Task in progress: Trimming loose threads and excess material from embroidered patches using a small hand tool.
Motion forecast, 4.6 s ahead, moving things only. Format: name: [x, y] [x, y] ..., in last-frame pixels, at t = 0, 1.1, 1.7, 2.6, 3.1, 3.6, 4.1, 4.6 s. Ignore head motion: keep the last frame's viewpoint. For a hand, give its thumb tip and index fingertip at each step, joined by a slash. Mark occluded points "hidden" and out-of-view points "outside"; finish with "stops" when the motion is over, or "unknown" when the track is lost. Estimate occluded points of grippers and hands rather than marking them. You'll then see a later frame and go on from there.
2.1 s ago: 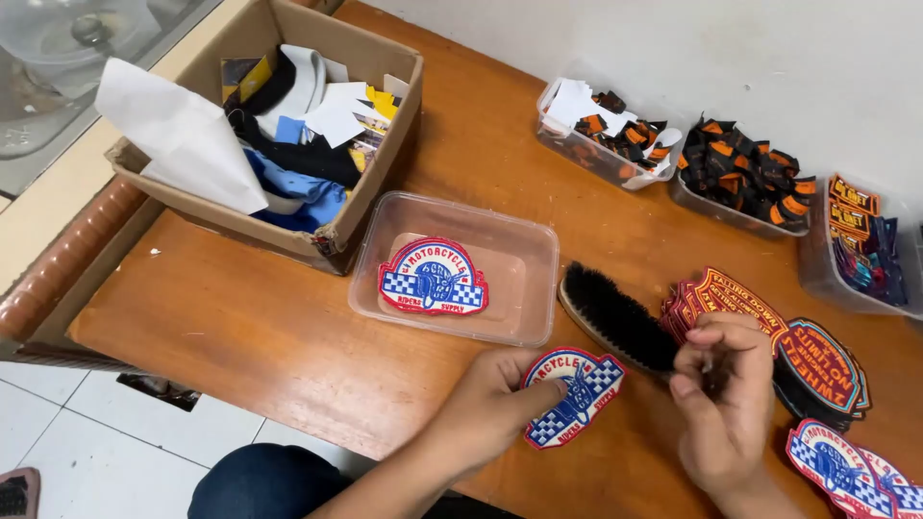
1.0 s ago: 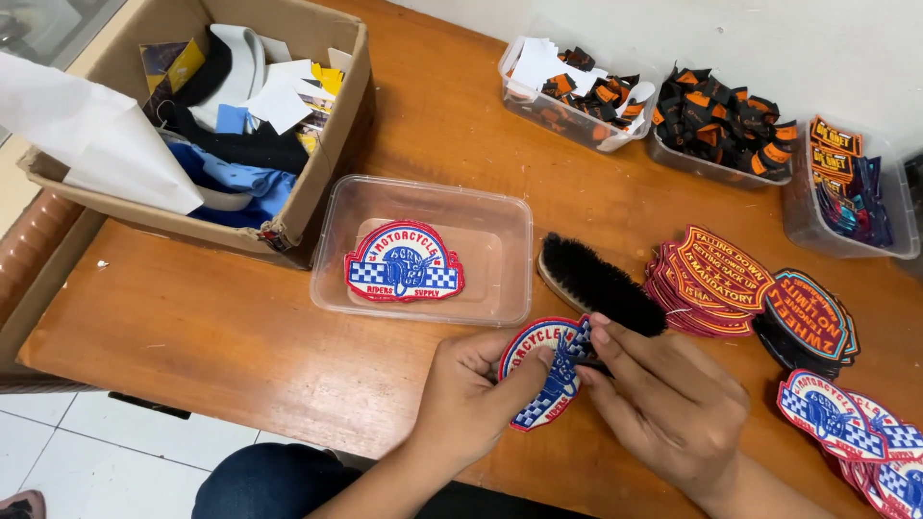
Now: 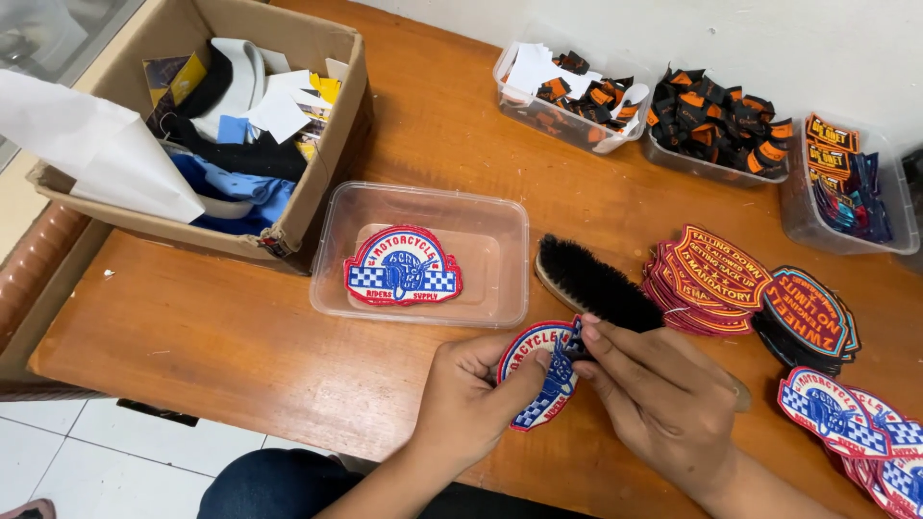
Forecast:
left hand: [548, 354]/[563, 373] [548, 352]/[560, 377] [546, 351]/[562, 371] [552, 357]/[562, 378] [551, 358]/[559, 381] [551, 364]/[552, 399] stops

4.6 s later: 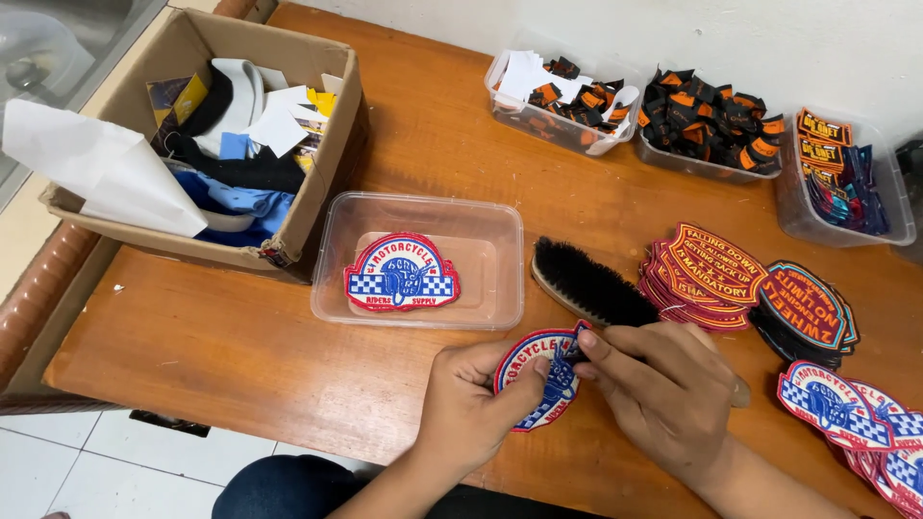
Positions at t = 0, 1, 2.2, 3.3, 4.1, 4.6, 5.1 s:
small black thread snips: [583, 356] [579, 359] [575, 357] [622, 368] [626, 372] [627, 364] [658, 347]
left hand: [545, 361]/[544, 392] [544, 364]/[536, 397] [542, 357]/[548, 383] [545, 349]/[576, 350] [530, 332]/[547, 338] [540, 341]/[557, 344] [541, 342]/[557, 344]
right hand: [582, 360]/[585, 338] [576, 365]/[578, 346] [574, 367]/[576, 342] [583, 351]/[586, 363] [581, 360]/[579, 382] [575, 357]/[583, 359] [698, 345]/[633, 339]

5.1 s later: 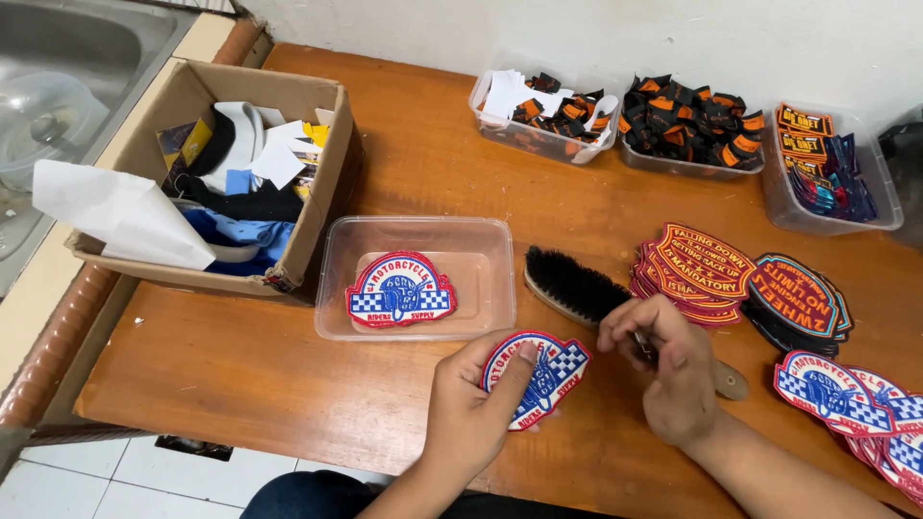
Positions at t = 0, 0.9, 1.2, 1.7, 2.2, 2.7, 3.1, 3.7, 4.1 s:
small black thread snips: [643, 347] [585, 359] [585, 360] [585, 363] [591, 364] [587, 364] [583, 365] [581, 365] [604, 369]
left hand: [532, 348]/[550, 350] [545, 358]/[562, 358] [544, 357]/[563, 358] [545, 358]/[561, 358] [544, 360]/[561, 358] [547, 363]/[562, 363] [545, 360]/[564, 362] stops
right hand: [677, 343]/[622, 340] [602, 335]/[617, 361] [600, 338]/[617, 363] [600, 338]/[624, 366] [615, 335]/[632, 364] [606, 338]/[629, 369] [599, 339]/[626, 368] [598, 339]/[628, 369] [625, 333]/[642, 368]

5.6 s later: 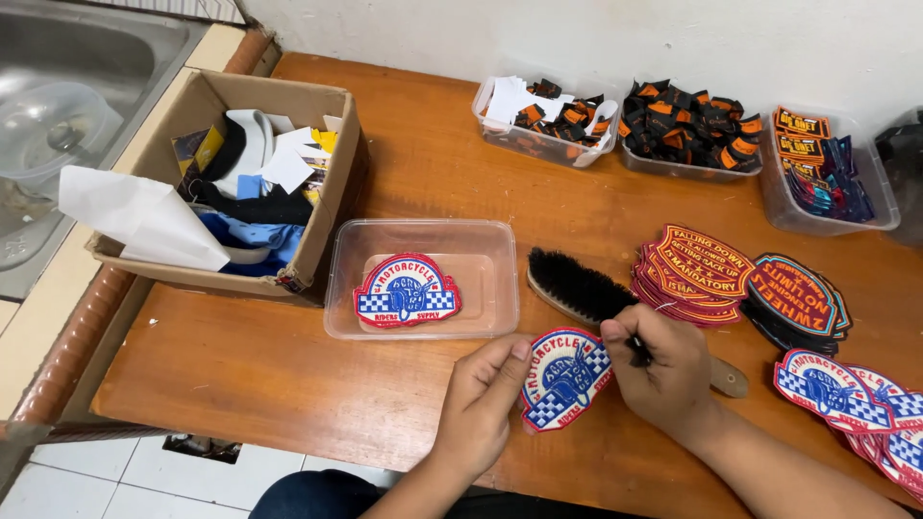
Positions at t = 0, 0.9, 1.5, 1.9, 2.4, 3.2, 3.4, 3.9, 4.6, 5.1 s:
red, white and blue motorcycle patch: [565, 379] [572, 340] [417, 290] [428, 310] [422, 305] stops
red, white and blue motorcycle patch: [831, 391] [831, 391] [831, 391] [831, 391] [831, 391] [831, 391] [831, 391] [790, 384] [526, 415] [538, 412]
small black thread snips: [637, 350] [668, 351] [657, 351] [759, 289] [829, 260] [851, 249] [895, 310] [808, 482] [607, 399] [607, 374]
left hand: [527, 345]/[558, 357] [545, 365]/[532, 332] [388, 289]/[380, 259] [455, 342]/[448, 319] [486, 375]/[444, 315] [481, 353]/[450, 313] [484, 354]/[451, 310] [566, 417]/[581, 372] [516, 394]/[548, 384] [532, 399]/[551, 379]
right hand: [610, 327]/[618, 349] [625, 325]/[622, 329] [614, 328]/[620, 333] [729, 247]/[734, 259] [791, 295]/[807, 253] [810, 270]/[833, 259] [834, 320]/[860, 326] [787, 426]/[807, 417] [562, 386]/[562, 383] [573, 362]/[562, 362]

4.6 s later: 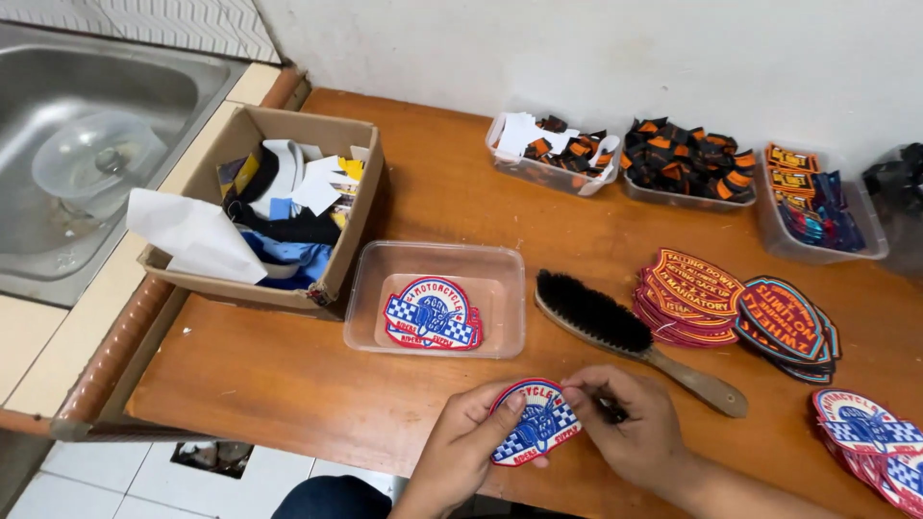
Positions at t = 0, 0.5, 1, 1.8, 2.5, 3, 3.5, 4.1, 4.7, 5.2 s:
red, white and blue motorcycle patch: [534, 421] [545, 419] [533, 400] [537, 397] [534, 396] [534, 392] [530, 391] [526, 380] [526, 383] [532, 385]
small black thread snips: [610, 408] [611, 385] [594, 377] [597, 377] [595, 378] [622, 385] [582, 398] [581, 382] stops
left hand: [525, 399]/[555, 392] [540, 405]/[557, 388] [514, 384]/[532, 373] [518, 376]/[545, 378] [518, 375]/[545, 377] [528, 373]/[547, 379] [532, 392]/[555, 374] [542, 391]/[538, 403] [539, 393]/[544, 402] [545, 392]/[554, 404]
right hand: [568, 395]/[567, 392] [579, 373]/[567, 373] [565, 379]/[564, 390] [571, 383]/[569, 392] [569, 384]/[567, 393] [609, 389]/[597, 357] [566, 404]/[568, 382] [569, 381]/[560, 359] [564, 387]/[557, 365] [566, 389]/[558, 364]

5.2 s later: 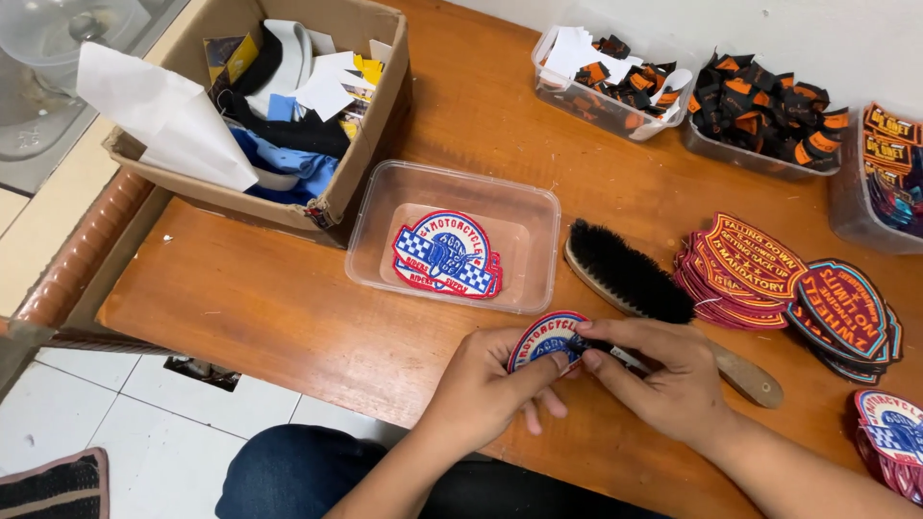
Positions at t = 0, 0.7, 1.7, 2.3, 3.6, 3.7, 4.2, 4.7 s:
left hand: [565, 357]/[573, 372] [545, 366]/[544, 388] [552, 362]/[539, 388] [552, 347]/[532, 392] [556, 343]/[564, 377] [563, 347]/[569, 388] [553, 337]/[549, 371] [556, 343]/[538, 383]

